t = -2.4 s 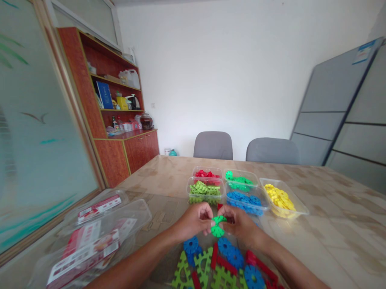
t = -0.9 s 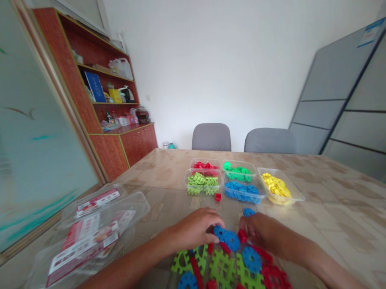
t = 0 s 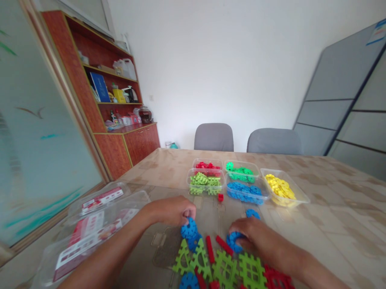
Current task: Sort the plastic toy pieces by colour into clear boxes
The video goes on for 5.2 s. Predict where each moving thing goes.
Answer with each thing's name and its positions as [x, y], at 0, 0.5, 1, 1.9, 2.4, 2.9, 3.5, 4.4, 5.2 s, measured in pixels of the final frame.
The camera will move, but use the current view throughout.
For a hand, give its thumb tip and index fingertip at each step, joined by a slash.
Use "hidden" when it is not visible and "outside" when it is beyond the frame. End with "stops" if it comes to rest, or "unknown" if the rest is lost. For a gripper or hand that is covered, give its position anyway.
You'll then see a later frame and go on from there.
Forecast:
blue gear disc: [189, 230] [190, 230] [193, 239] [211, 221] [218, 221] [245, 193] hidden hidden hidden
blue gear disc: [234, 244] [235, 245] [236, 245] [231, 232] [227, 225] [246, 194] hidden hidden hidden
blue gear disc: [236, 238] [238, 237] [236, 242] [232, 229] [228, 223] [247, 192] hidden hidden hidden
blue gear disc: [194, 242] [194, 242] [197, 240] [212, 225] [219, 224] [246, 195] hidden hidden hidden
lime triangle piece: [200, 258] [200, 258] [200, 258] [200, 258] [200, 258] [200, 258] [200, 258] [201, 232] [229, 249]
lime square lattice piece: [225, 269] [225, 269] [225, 269] [225, 269] [225, 269] [225, 269] [225, 269] [222, 272] [258, 280]
lime square lattice piece: [252, 271] [252, 271] [252, 271] [252, 271] [252, 271] [252, 271] [252, 271] hidden outside
left hand: [186, 226]/[192, 224] [184, 239]/[190, 226] [192, 258]/[199, 232] [209, 232]/[208, 223] [221, 234]/[214, 221] [216, 216]/[215, 207] [194, 248]/[202, 230] [195, 238]/[207, 227] [219, 247]/[236, 245]
right hand: [239, 239]/[237, 248] [242, 246]/[232, 234] [241, 240]/[247, 251] [235, 238]/[236, 234] [225, 231]/[229, 224] [247, 198]/[248, 194] [257, 212]/[253, 214] [235, 286]/[226, 262] [277, 284]/[260, 276]

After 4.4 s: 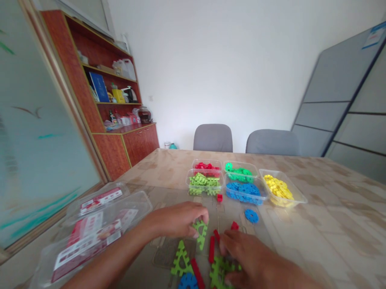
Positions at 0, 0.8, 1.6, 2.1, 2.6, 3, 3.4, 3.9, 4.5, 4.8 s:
lime triangle piece: [182, 261] [182, 261] [182, 261] [182, 261] [182, 261] [185, 261] [190, 258] [200, 228] [229, 230] [221, 235]
lime triangle piece: [201, 231] [227, 247] [235, 260] [229, 251] [225, 243] [224, 234] [224, 234] [225, 234] [232, 239] [230, 240]
lime square lattice piece: [222, 271] [256, 279] outside [240, 245] [243, 242] [246, 237] [246, 241] [247, 239] [256, 229] [255, 230]
lime square lattice piece: hidden [261, 287] outside [241, 248] [244, 244] [246, 240] [246, 242] [248, 240] [256, 232] [255, 232]
left hand: [194, 238]/[206, 227] [219, 247]/[235, 245] [229, 280]/[229, 251] [219, 246]/[227, 251] [191, 255]/[202, 238] [177, 265]/[184, 255] [178, 253]/[190, 245] [195, 247]/[204, 228] [226, 248]/[233, 226] [214, 224]/[227, 241]
right hand: [234, 285]/[225, 261] [275, 283]/[259, 275] outside/[258, 284] [250, 257]/[240, 244] [246, 252]/[240, 250] [248, 245]/[248, 245] [248, 247]/[248, 248] [250, 243]/[251, 247] [258, 234]/[258, 237] [257, 234]/[257, 238]

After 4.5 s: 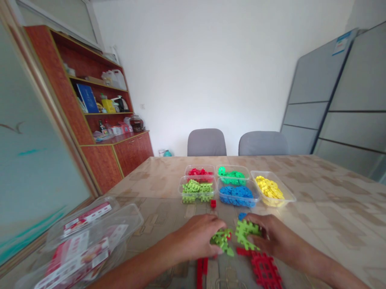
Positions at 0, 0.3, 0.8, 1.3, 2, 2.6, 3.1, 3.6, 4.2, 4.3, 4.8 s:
lime triangle piece: [221, 238] [212, 244] [217, 237] [224, 250] [223, 240] [201, 189] hidden hidden hidden hidden hidden
lime triangle piece: [226, 246] [223, 247] [227, 250] [229, 263] [226, 245] [203, 191] hidden hidden hidden hidden hidden
lime square lattice piece: [247, 234] [247, 234] [248, 233] [249, 232] [250, 232] [249, 234] [245, 234] [222, 209] [202, 188] hidden hidden
lime square lattice piece: [248, 236] [247, 237] [248, 235] [250, 235] [250, 234] [249, 236] [246, 236] [222, 211] [202, 190] hidden hidden
left hand: [219, 256]/[226, 232] [207, 232]/[220, 249] [223, 247]/[223, 227] [223, 262]/[233, 229] [220, 245]/[224, 237] [197, 186]/[196, 185] [192, 189]/[193, 193] [183, 183]/[190, 180] [194, 191]/[198, 188] [191, 190]/[195, 188] [198, 196]/[201, 184]
right hand: [250, 238]/[250, 241] [249, 238]/[249, 242] [252, 237]/[251, 240] [251, 234]/[249, 236] [252, 233]/[250, 235] [251, 236]/[251, 238] [246, 231]/[240, 226] unknown

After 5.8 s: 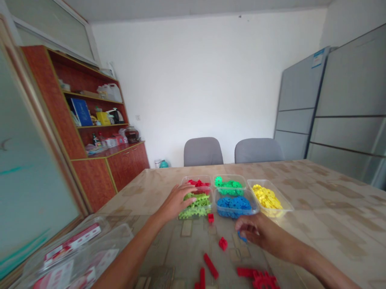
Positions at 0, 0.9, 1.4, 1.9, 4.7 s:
red square lattice piece: [265, 281] outside [259, 288] outside hidden
red stick: [211, 266] [213, 272] [201, 283] [200, 286] [190, 177]
red stick: [203, 278] [203, 278] outside outside [191, 178]
red stick: [197, 286] [197, 286] outside outside [191, 179]
left hand: [196, 199]/[199, 192] [193, 287]/[217, 273] outside outside [196, 180]/[195, 176]
right hand: [244, 237]/[241, 240] outside/[256, 270] [260, 282]/[254, 280] outside/[250, 286] unknown

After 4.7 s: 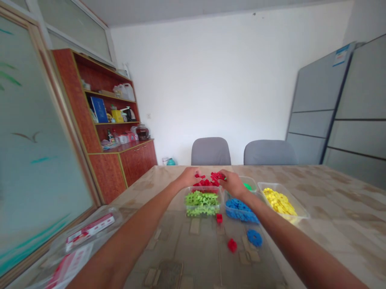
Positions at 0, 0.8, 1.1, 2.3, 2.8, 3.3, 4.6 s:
small red cube: [232, 245] [233, 245] [237, 247] [227, 231] [220, 232] [225, 237] hidden
small red cube: [219, 218] [219, 218] [219, 218] [219, 220] [217, 230] [221, 237] hidden
small red cube: hidden hidden hidden [205, 231] [205, 231] [205, 233] [202, 181]
left hand: [205, 179]/[204, 175] outside/[208, 263] outside unknown

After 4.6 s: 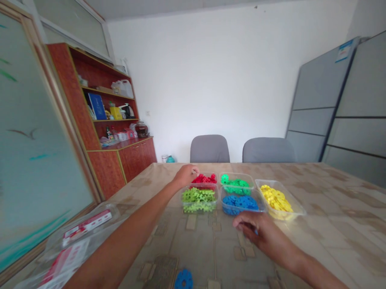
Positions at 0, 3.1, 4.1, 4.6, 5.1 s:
blue gear disc: [256, 232] hidden [243, 204] hidden hidden
blue gear disc: [184, 280] [206, 277] [241, 203] hidden hidden
left hand: [205, 172]/[205, 169] [203, 282]/[205, 278] [218, 278]/[216, 270] [215, 279]/[218, 277] [209, 288]/[221, 288]
right hand: [240, 227]/[235, 234] outside [240, 202]/[245, 205] [259, 195]/[257, 197] [254, 218]/[252, 218]

